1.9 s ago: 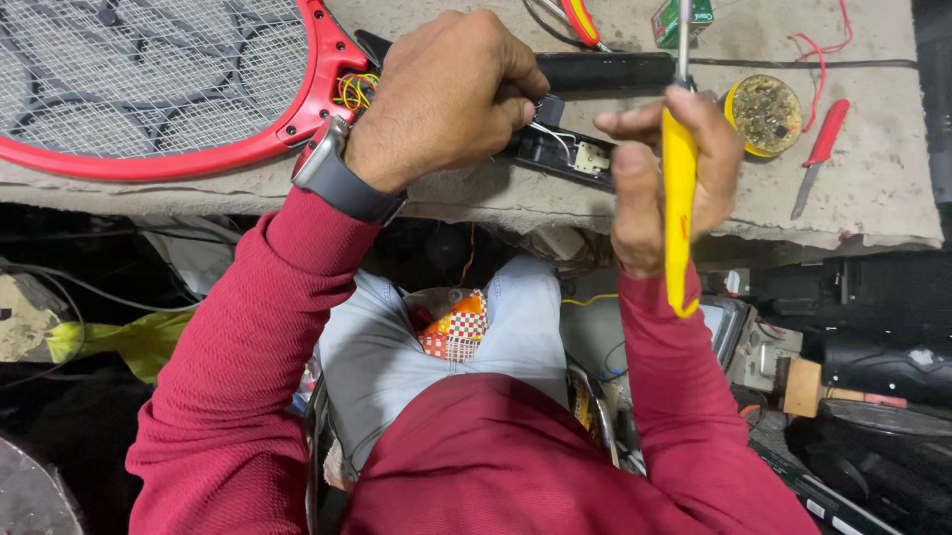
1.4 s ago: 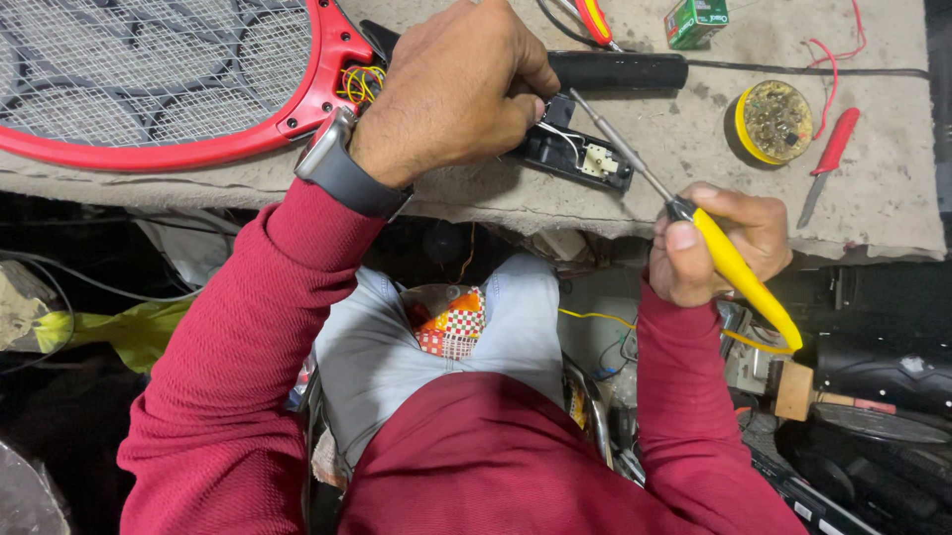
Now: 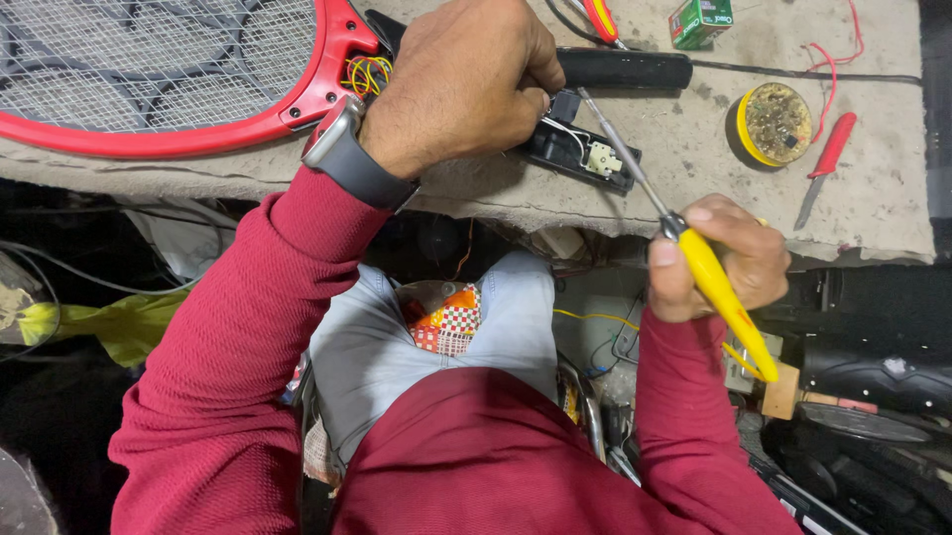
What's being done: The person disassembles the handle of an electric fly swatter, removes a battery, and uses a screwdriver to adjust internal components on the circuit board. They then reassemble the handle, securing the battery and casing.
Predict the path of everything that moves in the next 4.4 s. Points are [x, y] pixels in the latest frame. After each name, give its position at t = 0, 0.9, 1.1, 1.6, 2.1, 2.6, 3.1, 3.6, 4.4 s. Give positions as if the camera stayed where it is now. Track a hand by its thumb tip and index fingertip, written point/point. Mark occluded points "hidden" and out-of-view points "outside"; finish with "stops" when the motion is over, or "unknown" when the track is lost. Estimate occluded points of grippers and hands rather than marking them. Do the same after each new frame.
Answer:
yellow soldering iron: [699, 256] [905, 441] [874, 389] [793, 286] stops
left hand: [526, 101]/[548, 82] [551, 122]/[545, 107] [553, 121]/[537, 110] [417, 98]/[408, 88] [432, 179]/[424, 166] stops
right hand: [678, 229]/[717, 208] [949, 450]/[907, 425] [910, 383]/[871, 364] [777, 275]/[741, 276] [546, 180]/[578, 131] [532, 140]/[537, 114] [513, 165]/[527, 111] [511, 167]/[527, 114] [492, 156]/[510, 84]

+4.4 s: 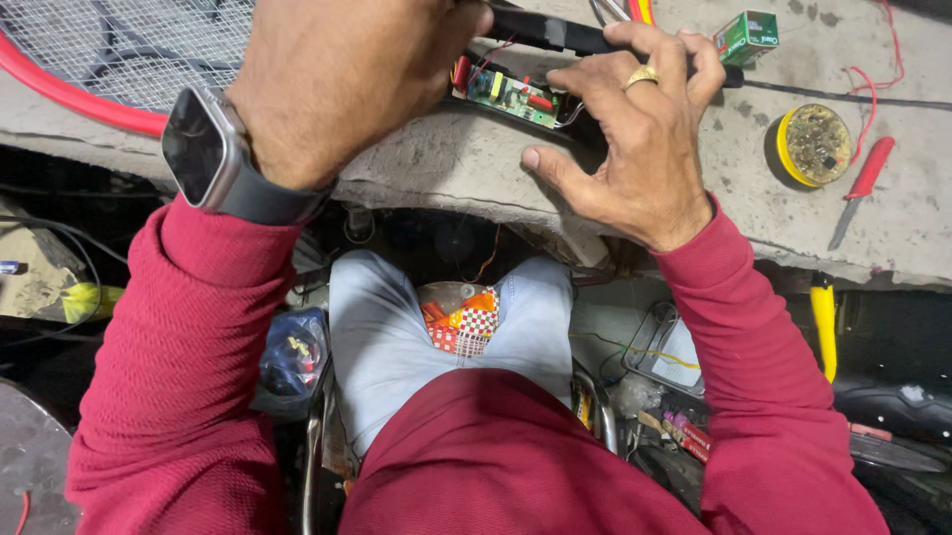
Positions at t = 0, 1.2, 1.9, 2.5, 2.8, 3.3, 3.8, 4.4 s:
black swatter handle cover: hidden [572, 46] [532, 63] [535, 31] [539, 44] [543, 52] [532, 58] [548, 58]
right hand: [537, 160]/[560, 92] [527, 151]/[537, 94] [556, 102]/[536, 89] [550, 83]/[525, 80] [560, 105]/[530, 93] [560, 109]/[527, 96] [555, 107]/[525, 90] [563, 115]/[554, 94]

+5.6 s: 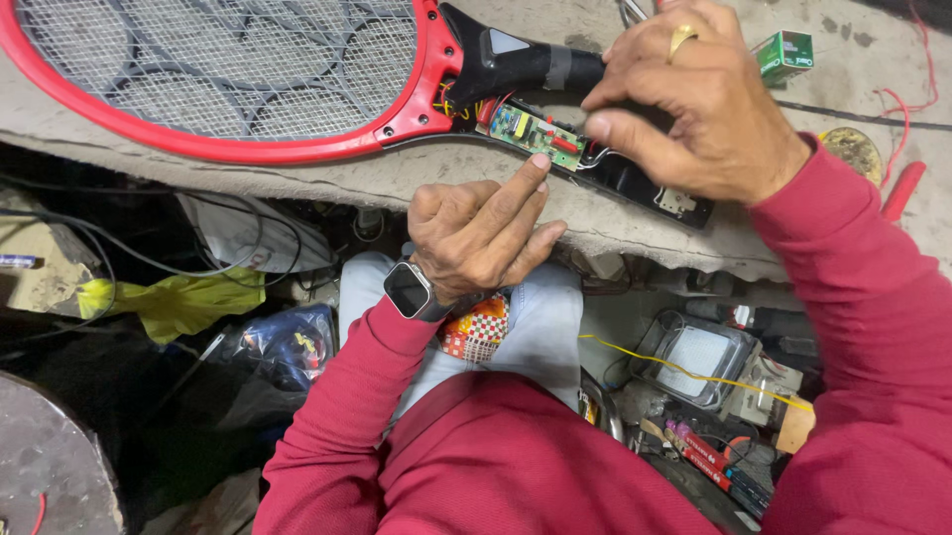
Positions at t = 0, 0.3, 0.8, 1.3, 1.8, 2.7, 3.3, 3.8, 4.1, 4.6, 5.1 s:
right hand: [589, 142]/[601, 111] [577, 111]/[560, 90] [592, 101]/[552, 78] [582, 95]/[551, 82] [591, 194]/[604, 121] [574, 177]/[599, 131] [571, 180]/[600, 133] [583, 172]/[601, 132] [594, 131]/[606, 124] [593, 124]/[611, 118] [597, 125]/[605, 113]

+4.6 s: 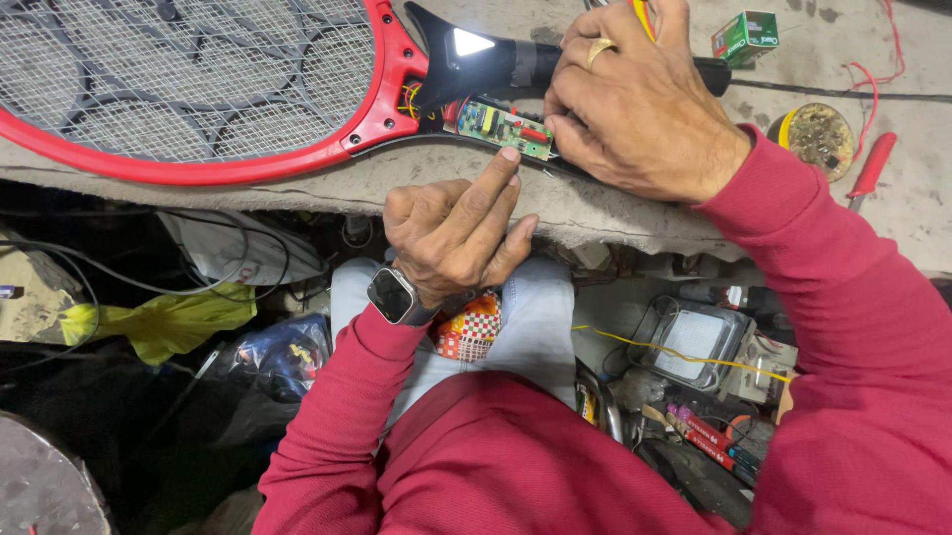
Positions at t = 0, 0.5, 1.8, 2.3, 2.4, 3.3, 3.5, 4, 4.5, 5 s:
black swatter handle cover: [547, 64] [547, 64] [547, 64] [508, 63] [503, 64] [501, 60] [534, 63] stops
left hand: [527, 211]/[508, 180] [527, 209]/[509, 177] [528, 210]/[508, 178] [528, 209]/[507, 178] [527, 209]/[506, 178] [528, 209]/[507, 178] [529, 210]/[507, 177] [528, 211]/[508, 176] [530, 207]/[509, 176] [539, 213]/[536, 193]
right hand: [560, 122]/[578, 115] [564, 123]/[571, 110] [546, 105]/[543, 97] [556, 105]/[525, 103] [552, 108]/[526, 108] [540, 107]/[524, 103] [544, 103]/[538, 86] [567, 126]/[571, 112] [568, 126]/[568, 113] [535, 127]/[555, 118]

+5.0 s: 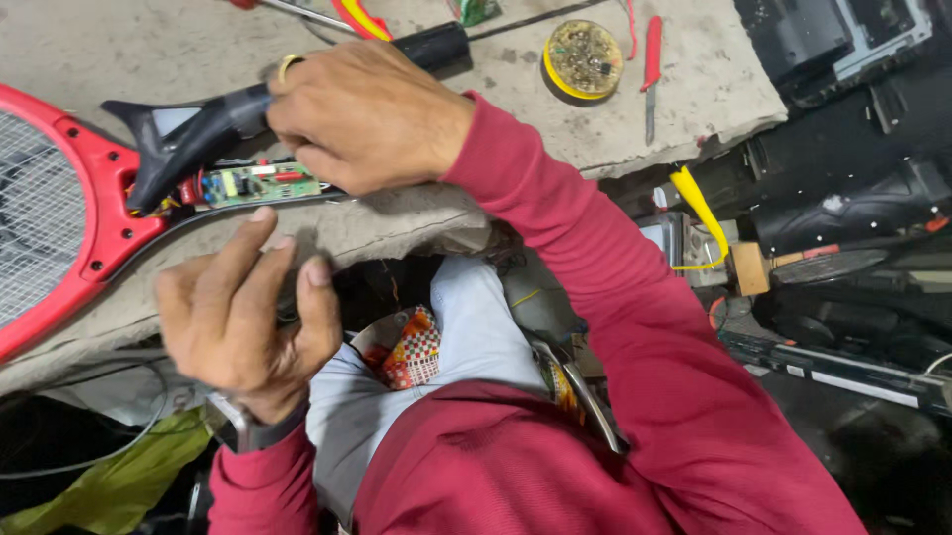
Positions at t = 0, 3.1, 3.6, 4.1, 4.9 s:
left hand: [324, 241]/[304, 225] outside outside unknown
right hand: [304, 153]/[320, 137] [302, 139]/[303, 123] stops

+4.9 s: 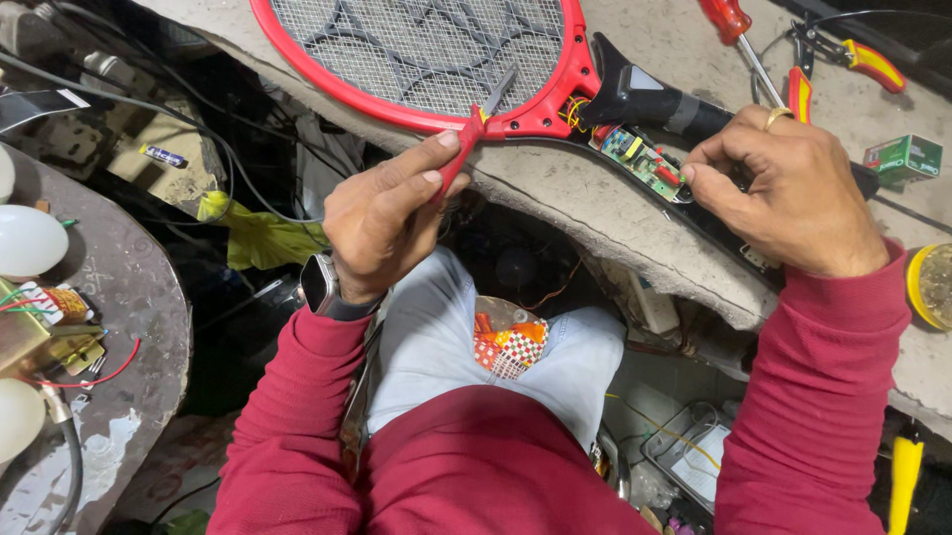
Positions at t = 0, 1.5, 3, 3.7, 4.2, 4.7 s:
red-handled knife: [474, 125] [467, 138] [440, 100] hidden hidden hidden
left hand: [467, 178]/[430, 172] [453, 196]/[416, 191] [413, 147]/[361, 132] unknown
right hand: [693, 175]/[698, 164] [693, 178]/[702, 165] [696, 178]/[706, 169] [697, 182]/[704, 179] stops

